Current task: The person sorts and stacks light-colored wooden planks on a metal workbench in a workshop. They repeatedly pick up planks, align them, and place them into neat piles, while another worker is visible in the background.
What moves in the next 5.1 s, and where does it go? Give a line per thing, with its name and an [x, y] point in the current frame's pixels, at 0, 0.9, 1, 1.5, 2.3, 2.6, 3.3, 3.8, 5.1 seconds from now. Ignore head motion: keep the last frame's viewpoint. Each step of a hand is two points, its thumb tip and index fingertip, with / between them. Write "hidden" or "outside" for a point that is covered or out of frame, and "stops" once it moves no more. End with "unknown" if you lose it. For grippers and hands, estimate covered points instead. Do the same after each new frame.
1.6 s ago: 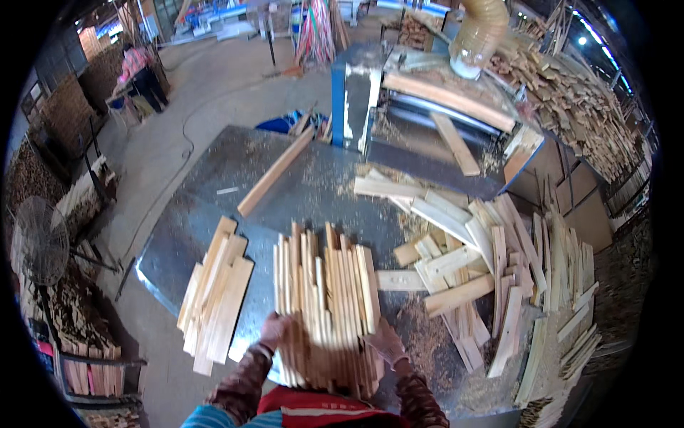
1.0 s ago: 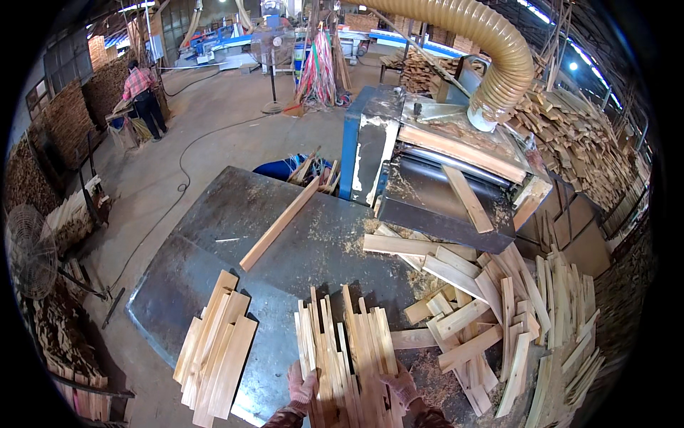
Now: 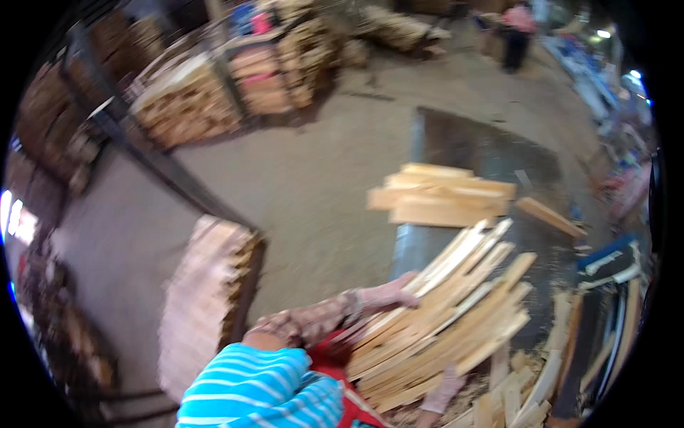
bundle of narrow wooden planks: [438, 321] [239, 320] [211, 329] [162, 364] [202, 378] [204, 380] [198, 381] [201, 379] hidden
left hand: [419, 305]/[427, 280] [195, 343]/[200, 324] [173, 349]/[179, 337] [148, 385]/[153, 381] [195, 393]/[204, 398] [198, 396]/[203, 397] [196, 394]/[196, 395] [214, 399]/[219, 401] unknown
right hand: [451, 364]/[461, 359] [250, 338]/[266, 313] [208, 333]/[224, 312] [150, 346]/[158, 335] [190, 368]/[199, 365] [197, 370]/[200, 361] [195, 404]/[201, 402] [219, 384]/[227, 378] outside

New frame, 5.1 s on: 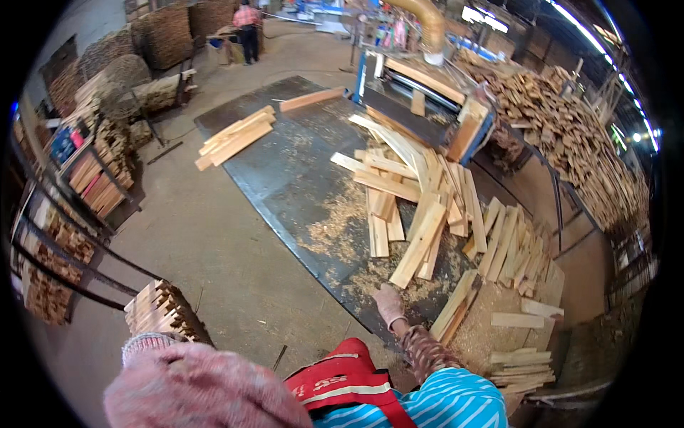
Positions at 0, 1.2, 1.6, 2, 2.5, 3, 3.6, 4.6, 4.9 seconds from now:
small stack of long pale planks: [454, 304] [340, 164] [347, 146] [331, 127] [329, 134] [334, 157] [336, 144] [325, 179] [325, 181]
long tan wooden plank: [377, 214] [377, 214] [377, 214] [383, 189] [339, 166] [349, 136] [349, 136] [372, 176] [368, 178]
golden wooden plank: [387, 186] [387, 186] [387, 186] [387, 186] [387, 186] [384, 199] [340, 157] [327, 98] [324, 100]
long pale wooden plank: [392, 214] [392, 214] [392, 214] [392, 214] [392, 214] [392, 214] [392, 214] [392, 214] [365, 201]
right hand: [375, 294]/[380, 293] [348, 253]/[362, 247] [327, 226]/[333, 235] [365, 206]/[387, 203] [292, 199]/[315, 207] [386, 209]/[388, 214] [337, 167]/[333, 168] [365, 213]/[385, 202] [360, 210]/[383, 206]

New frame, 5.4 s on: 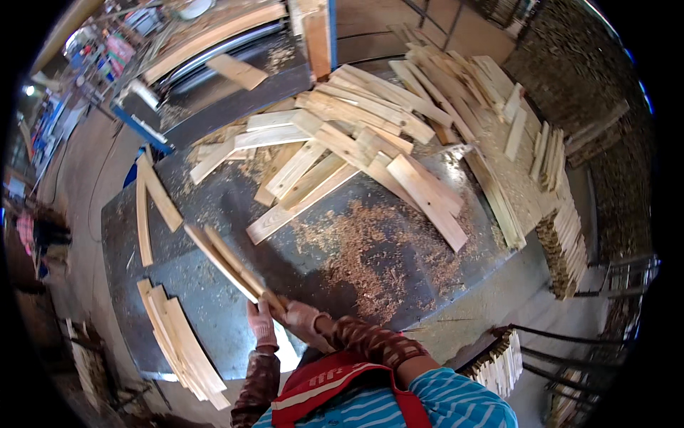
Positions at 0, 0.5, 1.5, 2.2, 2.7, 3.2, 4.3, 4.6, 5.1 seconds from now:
small stack of long pale planks: [235, 278] [256, 296] [261, 303] stops
long tan wooden plank: [248, 274] [268, 296] stops
long pale wooden plank: [242, 276] [263, 299] stops
pale plank with a small dark knot: [426, 202] [433, 202] [320, 253] [321, 243] [306, 261] [267, 265] [199, 349] [194, 343] [194, 343]
pinkish wooden plank: [439, 187] [439, 187] [407, 190] [326, 237] [307, 255] [266, 259] [203, 348] [197, 342] [197, 342]
tan wooden plank: hidden hidden [422, 177] [419, 177] [365, 204] [250, 254] [206, 347] [199, 341] [199, 341]
wide knotted wooden plank: hidden hidden hidden hidden [401, 161] [401, 161] [382, 200] [307, 231] [250, 247]
long knotted wooden plank: [372, 166] [372, 166] [372, 166] [372, 166] [372, 166] [372, 166] [372, 166] [372, 166] [357, 169]
left hand: [268, 296]/[263, 294] [273, 302]/[246, 295] [322, 259]/[322, 261] [316, 255]/[319, 248] [300, 256]/[307, 249] [256, 277]/[264, 271] [197, 352]/[182, 349] [242, 283]/[237, 269] [255, 254]/[265, 245]
right hand: [284, 315]/[282, 300] [430, 221]/[448, 203] [392, 228]/[406, 210] [414, 210]/[428, 196] [378, 250]/[370, 248] [316, 267]/[328, 246] [391, 225]/[386, 222] [321, 260]/[315, 257] [353, 225]/[377, 198]

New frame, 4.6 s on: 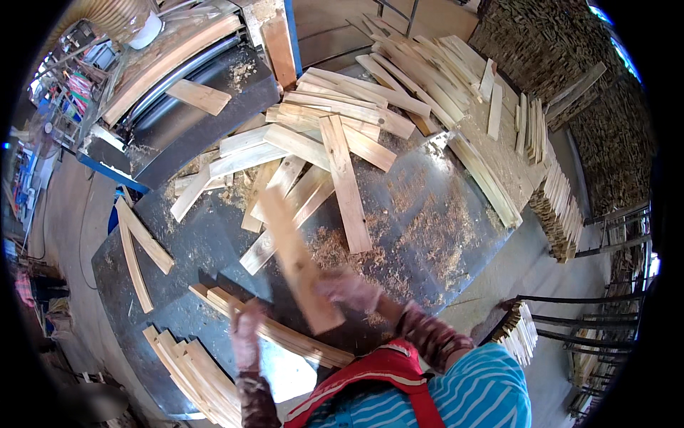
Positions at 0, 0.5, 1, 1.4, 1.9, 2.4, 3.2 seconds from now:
wide knotted wooden plank: [299, 260] [245, 288] [230, 339] [245, 358] [222, 384] [222, 384] hidden
long knotted wooden plank: [345, 184] [337, 179] [303, 280] [299, 280] [234, 276] [231, 281] [225, 378]
whitish wooden plank: [303, 148] [303, 148] [303, 148] [303, 148] [303, 148] [286, 156] [265, 154]
left hand: [245, 321]/[237, 306] [251, 291]/[259, 278] [242, 345]/[238, 338] [251, 358]/[251, 355] [260, 307]/[243, 297] [223, 288]/[251, 266] [237, 387]/[231, 390]
right hand: [319, 283]/[313, 280] [342, 237]/[361, 204] [344, 286]/[314, 294] [339, 283]/[316, 294] [295, 315]/[290, 294] [316, 182]/[320, 165] [289, 203]/[294, 188]

